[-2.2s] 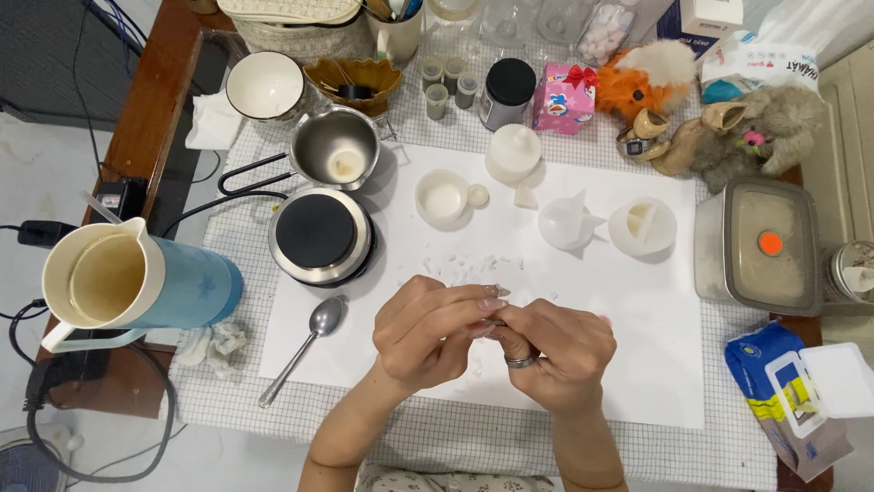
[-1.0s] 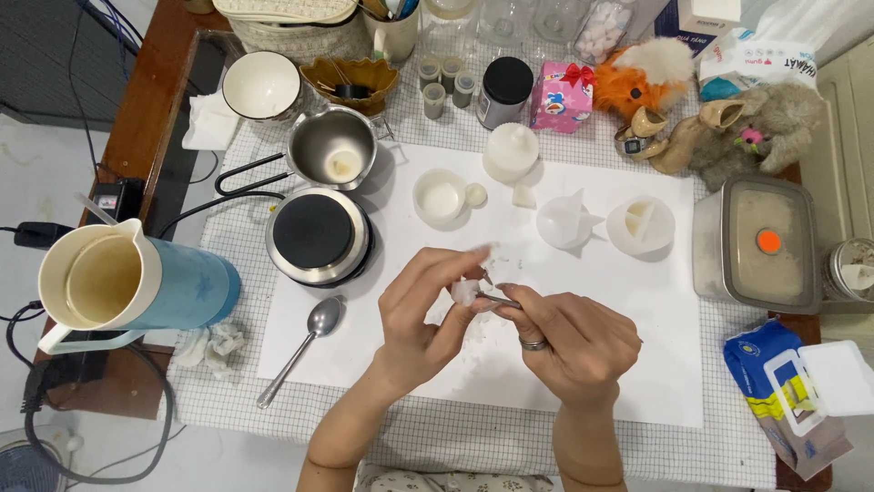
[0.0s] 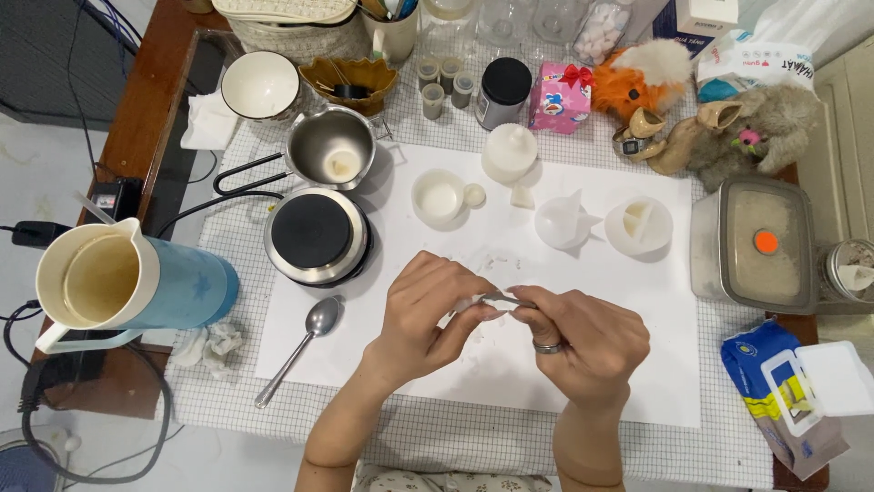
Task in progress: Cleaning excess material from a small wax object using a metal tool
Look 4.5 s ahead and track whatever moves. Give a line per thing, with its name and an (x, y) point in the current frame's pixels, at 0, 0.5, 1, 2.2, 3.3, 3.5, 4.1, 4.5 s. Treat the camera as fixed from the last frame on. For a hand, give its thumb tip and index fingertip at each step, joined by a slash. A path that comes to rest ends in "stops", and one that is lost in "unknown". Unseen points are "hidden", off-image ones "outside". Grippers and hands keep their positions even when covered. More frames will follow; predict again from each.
small white wax piece: (471, 305) (499, 296) (489, 300) (470, 315) (469, 316) (476, 314) (478, 325) (473, 322)
thin metal scraping tool: (513, 301) (529, 309) (548, 289) (492, 329) (489, 322) (495, 317) (489, 330) (491, 332)
left hand: (495, 304)/(492, 297) (499, 292)/(507, 285) (488, 301)/(513, 310) (457, 299)/(471, 338) (455, 304)/(472, 336) (460, 304)/(473, 335) (468, 310)/(479, 345) (461, 299)/(465, 347)
right hand: (523, 309)/(519, 291) (518, 312)/(531, 286) (546, 288)/(548, 292) (503, 329)/(482, 304) (496, 320)/(471, 299) (497, 314)/(471, 292) (496, 326)/(476, 310) (497, 332)/(474, 305)

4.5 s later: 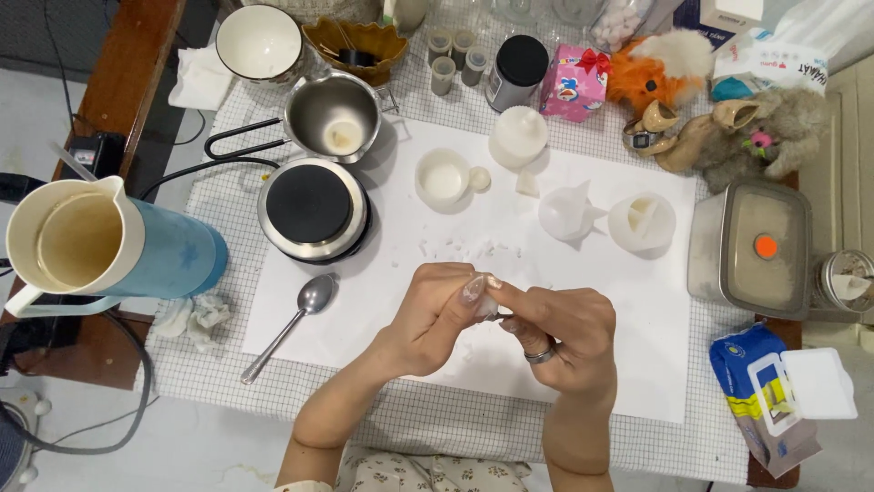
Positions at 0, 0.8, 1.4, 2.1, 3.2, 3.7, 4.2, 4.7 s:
left hand: (477, 280)/(475, 329) (475, 285)/(480, 323) (463, 281)/(476, 320) (479, 300)/(497, 316) (474, 302)/(490, 324) (477, 301)/(488, 324) (474, 299)/(492, 315) (477, 304)/(480, 325)
right hand: (509, 316)/(489, 287) (511, 295)/(491, 285) (499, 310)/(487, 273) (503, 321)/(488, 285) (496, 323)/(482, 284) (504, 316)/(486, 289) stops

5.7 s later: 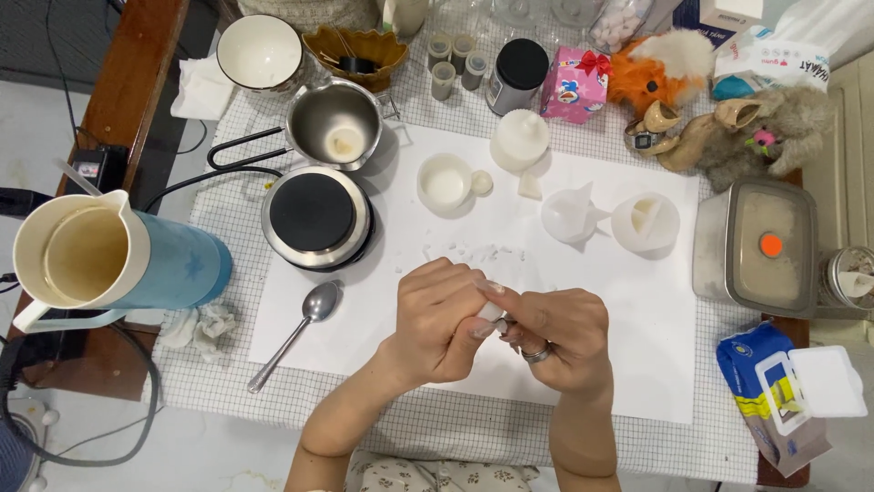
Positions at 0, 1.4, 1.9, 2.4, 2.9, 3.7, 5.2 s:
small white wax piece: (490, 312) (499, 313) (490, 320) (489, 325) (493, 336) (489, 330) (495, 317)
left hand: (486, 319)/(482, 332) (490, 327)/(487, 327) (486, 289)/(472, 351) (483, 300)/(492, 351) (488, 311)/(501, 358) (482, 300)/(515, 340) (490, 292)/(492, 339)

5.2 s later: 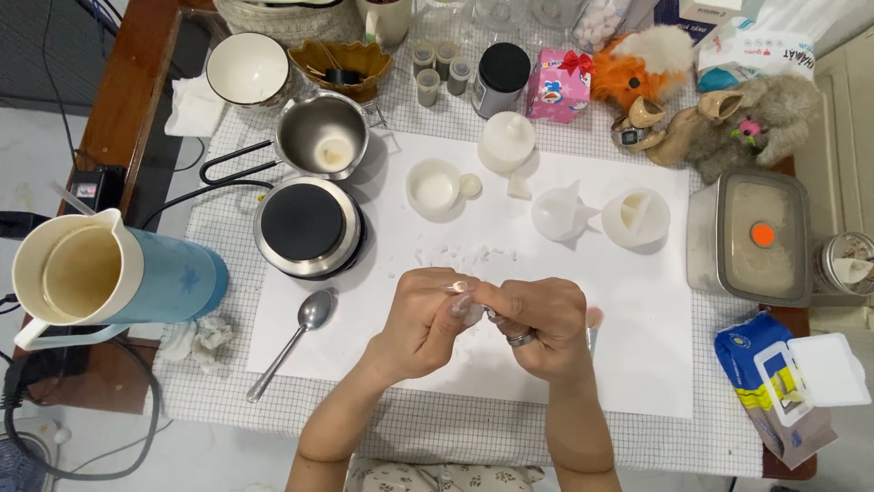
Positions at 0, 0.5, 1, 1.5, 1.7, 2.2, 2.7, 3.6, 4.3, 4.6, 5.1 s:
thin metal scraping tool: (490, 314) (480, 321) (492, 310) (480, 316) (488, 319) (493, 312) (491, 320) (474, 326) (488, 321) (493, 315) (478, 327)
left hand: (465, 289)/(472, 335) (459, 296)/(458, 332) (468, 291)/(460, 332) (470, 297)/(453, 330) (473, 304)/(456, 333) (473, 291)/(458, 330) (481, 307)/(468, 334) (467, 293)/(446, 335) (473, 300)/(474, 332) (478, 297)/(465, 339) (466, 294)/(443, 341)
right hand: (496, 305)/(470, 287) (490, 323)/(466, 283) (498, 305)/(475, 284) (487, 316)/(465, 278) (488, 317)/(467, 289) (498, 313)/(475, 280) (488, 321)/(466, 289) (482, 326)/(462, 280) (484, 317)/(467, 291) (498, 311)/(475, 290) (486, 326)/(468, 289)

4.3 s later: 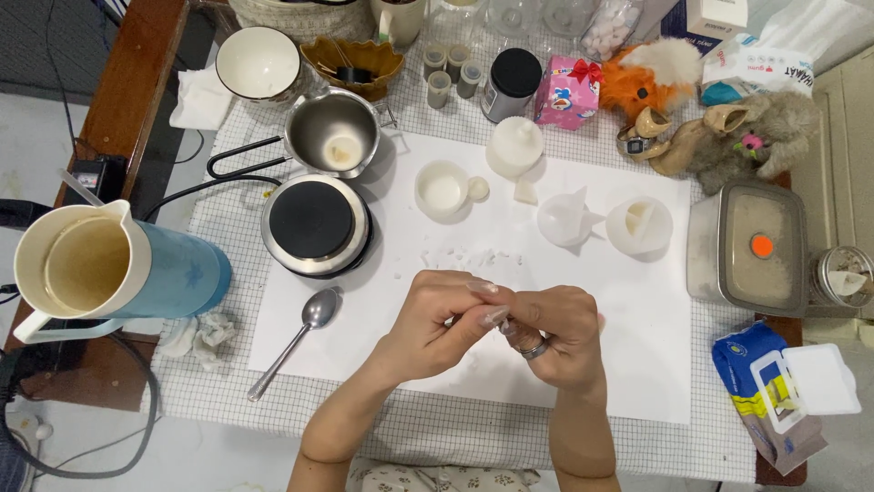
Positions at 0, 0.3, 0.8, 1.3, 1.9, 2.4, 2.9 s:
left hand: (498, 300)/(495, 333) (502, 297)/(486, 340) (492, 294)/(464, 341) (494, 292)/(468, 335) (484, 292)/(462, 334) (502, 307)/(515, 334) (491, 297)/(473, 333)

